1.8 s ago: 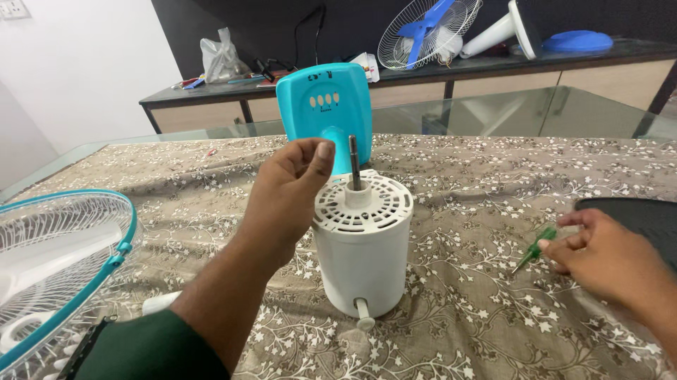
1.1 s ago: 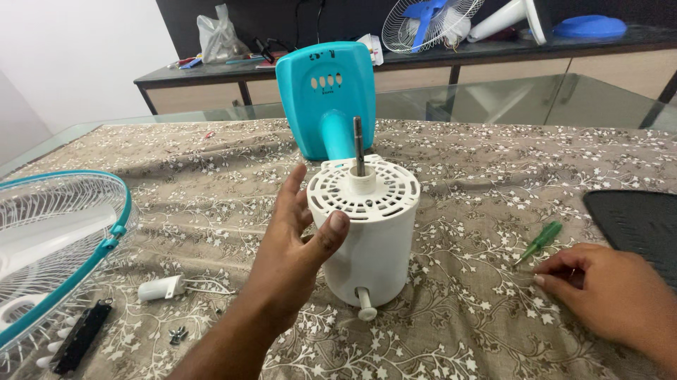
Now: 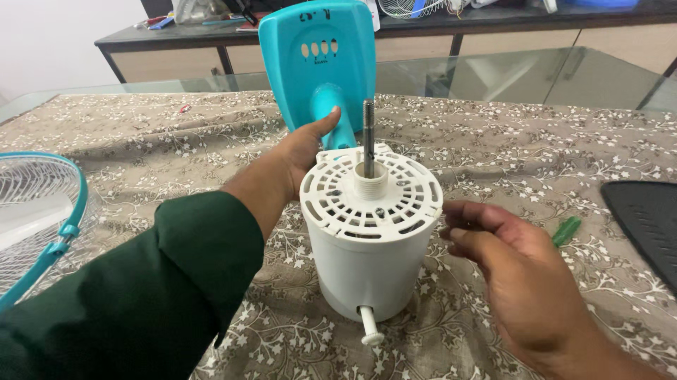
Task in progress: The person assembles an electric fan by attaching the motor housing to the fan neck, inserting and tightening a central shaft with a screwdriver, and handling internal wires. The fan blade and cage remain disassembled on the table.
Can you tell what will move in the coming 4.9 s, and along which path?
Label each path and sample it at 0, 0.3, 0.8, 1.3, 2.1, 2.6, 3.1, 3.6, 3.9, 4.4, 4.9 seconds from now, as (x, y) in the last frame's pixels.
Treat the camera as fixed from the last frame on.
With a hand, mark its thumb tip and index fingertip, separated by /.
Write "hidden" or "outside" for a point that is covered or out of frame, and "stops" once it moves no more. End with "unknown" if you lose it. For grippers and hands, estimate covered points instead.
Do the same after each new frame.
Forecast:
teal fan stand with white motor housing: (368, 237) (365, 240) (372, 240) (383, 235) (391, 215) (396, 207) (393, 210) (393, 207) (396, 207) (397, 216) (399, 214)
left hand: (338, 108)/(352, 137) (345, 113)/(346, 129) (297, 110)/(299, 130) (259, 145)/(269, 164) (257, 155)/(273, 170) (257, 176)/(227, 192) (379, 122)/(359, 88) (415, 101)/(428, 113) (418, 99)/(430, 119) (428, 100)/(432, 124) (437, 105)/(431, 127)
right hand: (452, 227)/(440, 206) (332, 297)/(413, 193) (395, 279)/(407, 174) (451, 262)/(406, 169) (467, 229)/(415, 169) (470, 226)/(465, 199) (389, 254)/(462, 171) (403, 235)/(430, 162) (439, 235)/(451, 166) (522, 165)/(508, 170) (515, 190)/(511, 201)

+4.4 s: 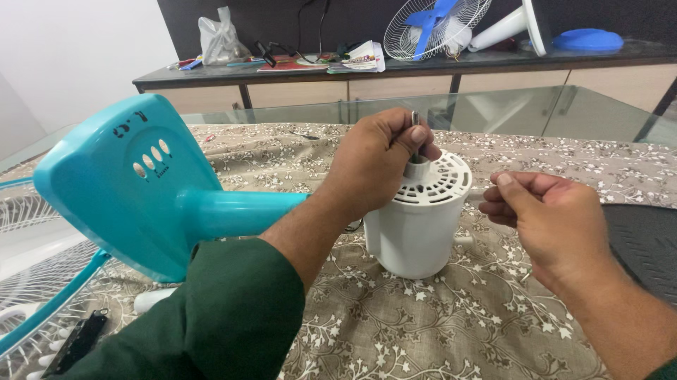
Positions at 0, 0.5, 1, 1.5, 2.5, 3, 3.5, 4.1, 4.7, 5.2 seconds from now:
left hand: (423, 127)/(427, 146) (430, 131)/(427, 149) (417, 153)/(435, 146) (422, 151)/(416, 155) (430, 152)/(416, 151) (428, 151)/(415, 151) (429, 149)/(415, 153) (430, 149)/(417, 153) (430, 150)/(416, 153) (423, 141)/(411, 109)
right hand: (505, 182)/(495, 187) (502, 204)/(499, 213) (507, 198)/(520, 191) (445, 173)/(440, 161) (430, 190)/(431, 186) (422, 187)/(427, 178) (437, 187)/(422, 181) (447, 190)/(425, 185) (442, 193)/(430, 187) (507, 195)/(502, 182)

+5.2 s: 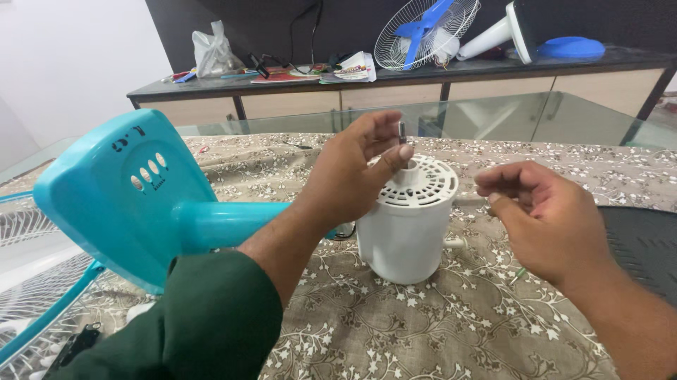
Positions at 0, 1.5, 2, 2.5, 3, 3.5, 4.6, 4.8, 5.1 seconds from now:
green screwdriver: (519, 274) (545, 260) (538, 263) (524, 232) (443, 129) (430, 129) (401, 132) (395, 134) (391, 135)
left hand: (408, 147)/(396, 117) (400, 158)/(426, 146) (406, 131)/(424, 153) (406, 128)/(410, 152) (408, 128)/(412, 154) (412, 127)/(415, 153) (409, 128)/(412, 154) (409, 127)/(418, 153) (412, 128)/(424, 152)
right hand: (491, 197)/(487, 184) (546, 244)/(543, 255) (547, 248)/(538, 264) (533, 213)/(527, 225) (460, 109)/(483, 65) (442, 113)/(459, 73) (416, 96)/(428, 71) (417, 87)/(415, 75) (411, 105)/(416, 76)

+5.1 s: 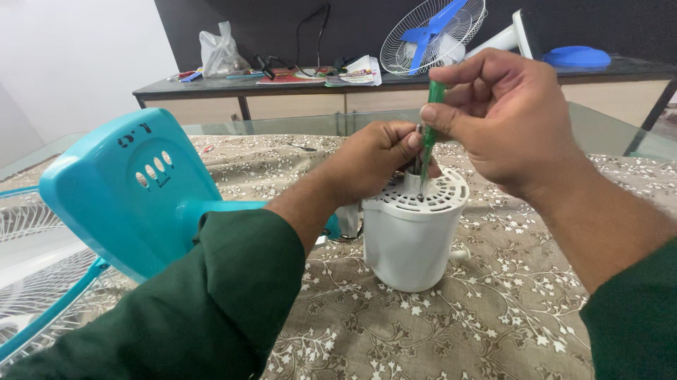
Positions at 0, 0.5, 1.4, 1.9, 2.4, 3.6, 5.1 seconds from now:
green screwdriver: (429, 135) (429, 138) (427, 136) (437, 134) stops
right hand: (426, 111)/(432, 83) (418, 117)/(429, 87) (441, 120)/(444, 101) (450, 112)/(456, 88) (436, 119)/(465, 90) (454, 121)/(462, 92) (439, 121)/(458, 86)

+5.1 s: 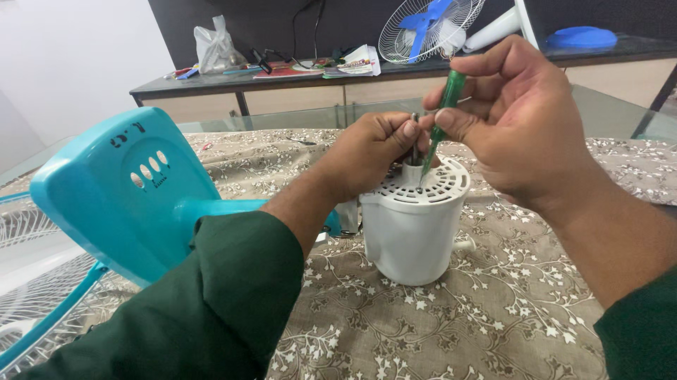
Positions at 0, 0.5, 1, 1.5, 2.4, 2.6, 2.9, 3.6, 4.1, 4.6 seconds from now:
green screwdriver: (439, 127) (443, 129) (434, 128) (478, 111) (452, 115) (455, 115) (465, 117) (433, 127) (433, 128) (444, 130)
right hand: (438, 108)/(457, 71) (426, 100)/(464, 69) (430, 108)/(453, 69) (485, 91)/(515, 61) (454, 96)/(466, 61) (448, 96)/(470, 60) (452, 89)/(493, 58) (429, 100)/(446, 72) (421, 98)/(441, 68) (433, 95)/(470, 74)

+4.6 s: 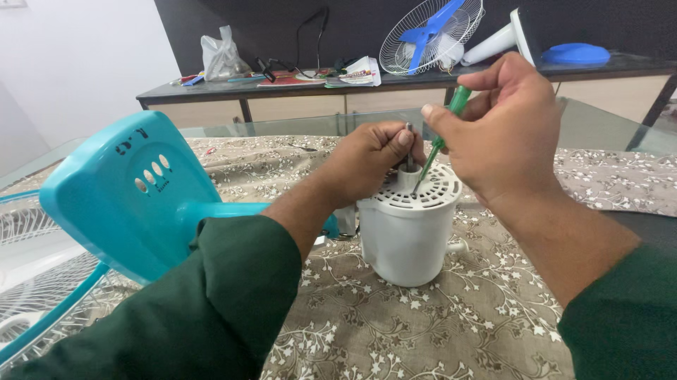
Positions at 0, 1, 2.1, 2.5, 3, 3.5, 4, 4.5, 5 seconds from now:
teal fan stand with white motor housing: (395, 228) (400, 244) (400, 242) (403, 238) (393, 240) (393, 240) (393, 240) (394, 235) (398, 232)
green screwdriver: (440, 138) (444, 117) (423, 112) (481, 134) (432, 271) (194, 349) (157, 357) stops
left hand: (412, 134)/(418, 158) (431, 203)/(388, 162) (435, 202)/(389, 160) (422, 182)/(382, 156) (406, 304)/(390, 285) (179, 369)/(176, 367) (139, 368)/(120, 362) (168, 275)/(129, 268) (192, 238)/(170, 227)
right hand: (430, 105)/(464, 86) (443, 93)/(463, 69) (406, 111)/(436, 70) (483, 117)/(525, 91) (414, 278)/(441, 260) outside/(345, 331) (349, 376)/(365, 362) (432, 253)/(475, 178) (415, 248)/(443, 177)

